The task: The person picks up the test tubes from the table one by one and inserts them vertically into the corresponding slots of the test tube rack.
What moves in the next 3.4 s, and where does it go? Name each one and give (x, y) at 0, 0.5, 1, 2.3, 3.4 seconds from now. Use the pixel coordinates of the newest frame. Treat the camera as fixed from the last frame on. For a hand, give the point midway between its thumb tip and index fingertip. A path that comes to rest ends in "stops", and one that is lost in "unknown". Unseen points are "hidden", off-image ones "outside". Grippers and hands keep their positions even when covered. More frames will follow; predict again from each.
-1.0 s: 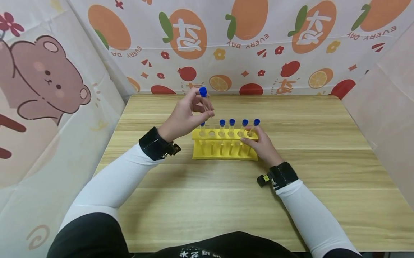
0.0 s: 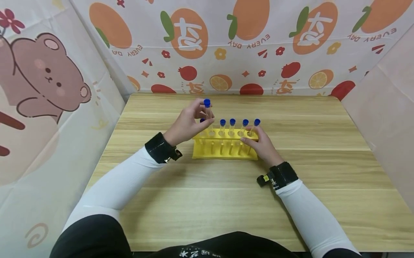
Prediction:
clear test tube with blue cap: (210, 117) (211, 122) (211, 126) (212, 132) (212, 133)
left hand: (202, 114) (202, 118) (203, 124) (201, 130) (202, 132)

